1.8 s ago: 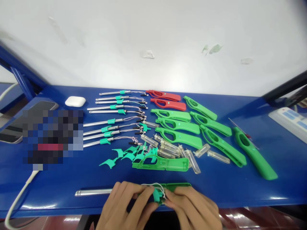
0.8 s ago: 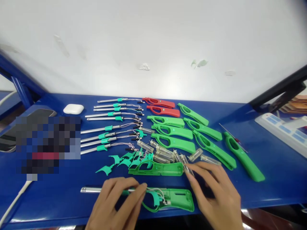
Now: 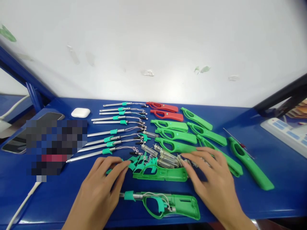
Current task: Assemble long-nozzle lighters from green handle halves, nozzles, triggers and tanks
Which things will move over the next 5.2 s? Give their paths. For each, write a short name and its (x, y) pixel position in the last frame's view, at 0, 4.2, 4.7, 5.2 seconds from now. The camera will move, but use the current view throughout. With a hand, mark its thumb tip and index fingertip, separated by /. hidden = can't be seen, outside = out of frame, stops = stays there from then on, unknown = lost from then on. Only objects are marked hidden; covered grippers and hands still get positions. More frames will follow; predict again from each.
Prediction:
green lower handle half: (172, 204) (162, 201) (164, 201) (167, 201)
metal nozzle with teal collar and wires: (126, 195) hidden hidden (119, 197)
right hand: (185, 161)/(182, 156) (181, 197)/(171, 197) (178, 192)/(169, 194) (178, 193)/(168, 191)

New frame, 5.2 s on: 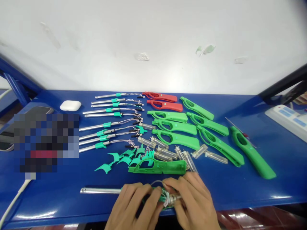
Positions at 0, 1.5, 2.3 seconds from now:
green lower handle half: (164, 194) (168, 201) (166, 201)
clear fuel tank: (175, 199) (172, 191) (171, 192)
left hand: (152, 204)/(158, 192) (148, 191)/(163, 184) (149, 197)/(161, 188)
right hand: (175, 186)/(165, 185) (180, 190)/(172, 185) (177, 192)/(168, 184)

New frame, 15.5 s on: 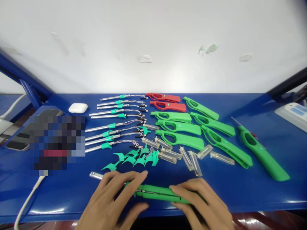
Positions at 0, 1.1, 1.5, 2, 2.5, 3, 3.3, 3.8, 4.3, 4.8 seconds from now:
green lower handle half: (162, 197) (160, 207) (170, 195) (159, 199) (158, 200) (157, 199) (158, 199) (158, 198) (159, 195) (163, 189)
green upper handle half: (161, 190) (175, 193) (195, 190) (189, 194) (188, 194) (188, 195) (187, 195) (187, 194) (177, 213) (153, 207)
metal nozzle with teal collar and wires: (101, 177) (119, 189) (119, 189) (121, 189) (120, 188) (121, 187) (121, 187) (103, 185) (103, 185) (100, 188)
clear fuel tank: hidden hidden (180, 193) (181, 200) (180, 200) (178, 200) (178, 199) (178, 198) hidden hidden
left hand: (142, 196)/(144, 175) (114, 197)/(137, 181) (109, 196)/(139, 187) (111, 198)/(142, 181) (115, 199)/(138, 185) (118, 198)/(141, 190) (123, 196)/(140, 189) (135, 188)/(145, 182) (132, 189)/(144, 182) (127, 195)/(142, 184)
right hand: (179, 199)/(171, 190) (170, 212)/(170, 183) (184, 213)/(184, 178) (180, 189)/(178, 184) (181, 189)/(179, 185) (182, 190)/(178, 186) (180, 189)/(178, 186) (180, 189)/(178, 186) (169, 200)/(161, 193) (160, 192)/(148, 186)

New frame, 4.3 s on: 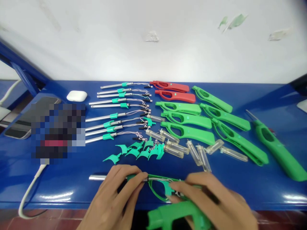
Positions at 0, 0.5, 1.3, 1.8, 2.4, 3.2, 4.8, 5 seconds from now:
green lower handle half: (164, 190) (169, 183) (168, 185) (168, 186) (167, 183) (167, 188) (173, 189) (172, 188)
green upper handle half: (186, 212) (158, 202) (157, 207) (156, 210) (157, 202) (154, 214) hidden hidden
left hand: (135, 182)/(148, 175) (131, 187)/(145, 177) (130, 187)/(145, 177) (129, 187)/(147, 177) (135, 188)/(147, 178) (130, 189)/(147, 183) (123, 190)/(147, 183) (134, 191)/(151, 183)
right hand: (177, 198)/(167, 189) (166, 187)/(153, 180) (171, 188)/(155, 181) (168, 186)/(155, 182) (170, 187)/(151, 176) (173, 191)/(151, 182) unknown

